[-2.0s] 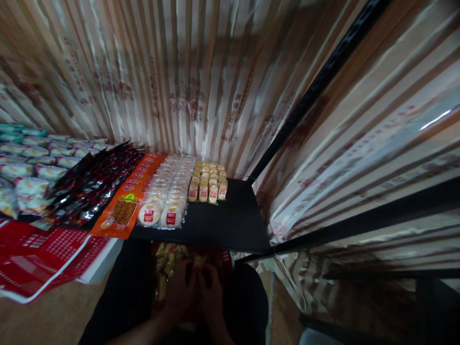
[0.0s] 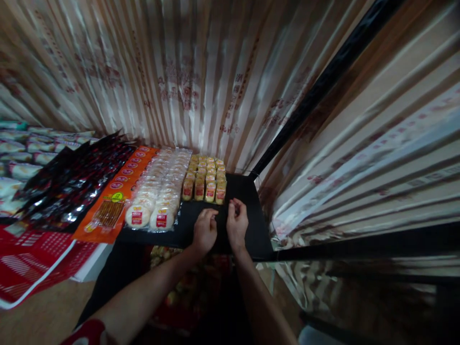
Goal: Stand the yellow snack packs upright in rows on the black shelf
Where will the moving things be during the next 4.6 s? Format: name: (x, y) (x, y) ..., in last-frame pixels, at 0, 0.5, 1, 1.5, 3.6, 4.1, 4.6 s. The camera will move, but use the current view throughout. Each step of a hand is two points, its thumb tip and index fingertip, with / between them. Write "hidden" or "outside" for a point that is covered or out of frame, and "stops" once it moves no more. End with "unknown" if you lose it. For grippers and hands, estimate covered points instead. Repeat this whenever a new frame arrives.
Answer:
yellow snack pack with red label: hidden hidden hidden (211, 260) hidden hidden (228, 171)
right hand: (232, 204)/(233, 200) (198, 280)/(193, 270) (196, 270)/(192, 264) (221, 269)/(223, 266) unknown

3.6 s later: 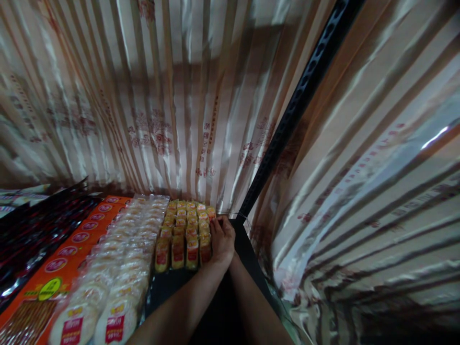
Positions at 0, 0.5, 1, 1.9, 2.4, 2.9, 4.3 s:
yellow snack pack with red label: hidden hidden hidden hidden hidden outside (232, 258)

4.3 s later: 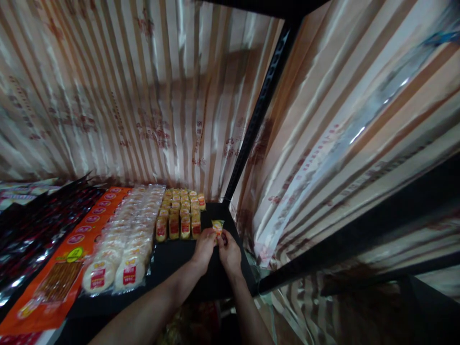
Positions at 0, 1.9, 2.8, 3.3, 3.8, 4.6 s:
yellow snack pack with red label: (217, 229) (210, 200) stops
left hand: (215, 234)/(216, 229) (229, 230)/(228, 219) (150, 322)/(159, 313) (151, 309)/(156, 303) (151, 323)/(155, 314) (190, 317)/(191, 303)
right hand: (221, 236)/(219, 230) (214, 230)/(213, 222) (164, 320)/(157, 308) (167, 317)/(159, 314) (171, 340)/(161, 340) (212, 298)/(210, 287)

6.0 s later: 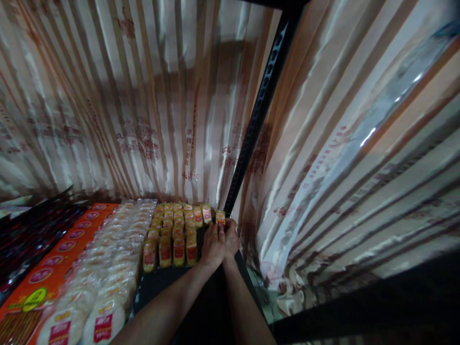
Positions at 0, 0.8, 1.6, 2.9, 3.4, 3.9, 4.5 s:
yellow snack pack with red label: (220, 219) (216, 212) (215, 212) stops
left hand: (220, 232)/(219, 226) (217, 227)/(217, 219) (220, 225)/(222, 215) unknown
right hand: (223, 226)/(226, 221) (219, 219)/(221, 213) (218, 223)/(219, 213) outside outside/(152, 344) outside outside

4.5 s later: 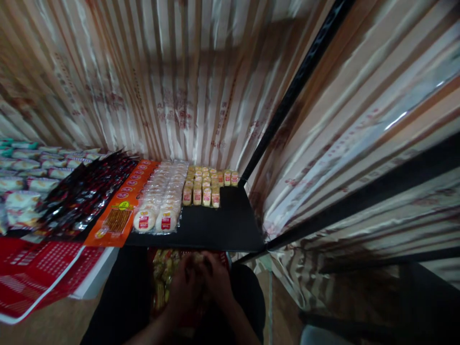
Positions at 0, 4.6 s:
yellow snack pack with red label: (198, 260) (222, 184)
left hand: (192, 269)/(192, 255) (166, 273)/(168, 270)

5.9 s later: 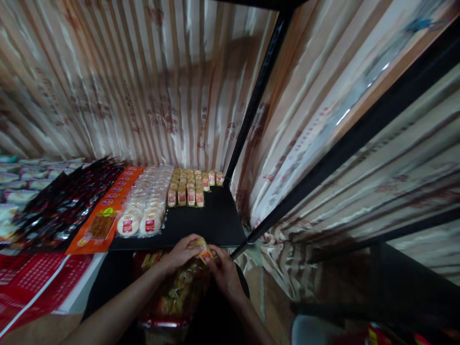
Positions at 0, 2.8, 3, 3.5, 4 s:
yellow snack pack with red label: (205, 253) (212, 183) stops
left hand: (206, 246)/(205, 243) (216, 216)/(217, 210) (205, 243)/(208, 232) (152, 276)/(158, 266) (156, 277)/(158, 270)
right hand: (209, 257)/(207, 247) (214, 213)/(210, 205) (205, 236)/(199, 227) (157, 281)/(149, 273) (162, 279)/(162, 272)

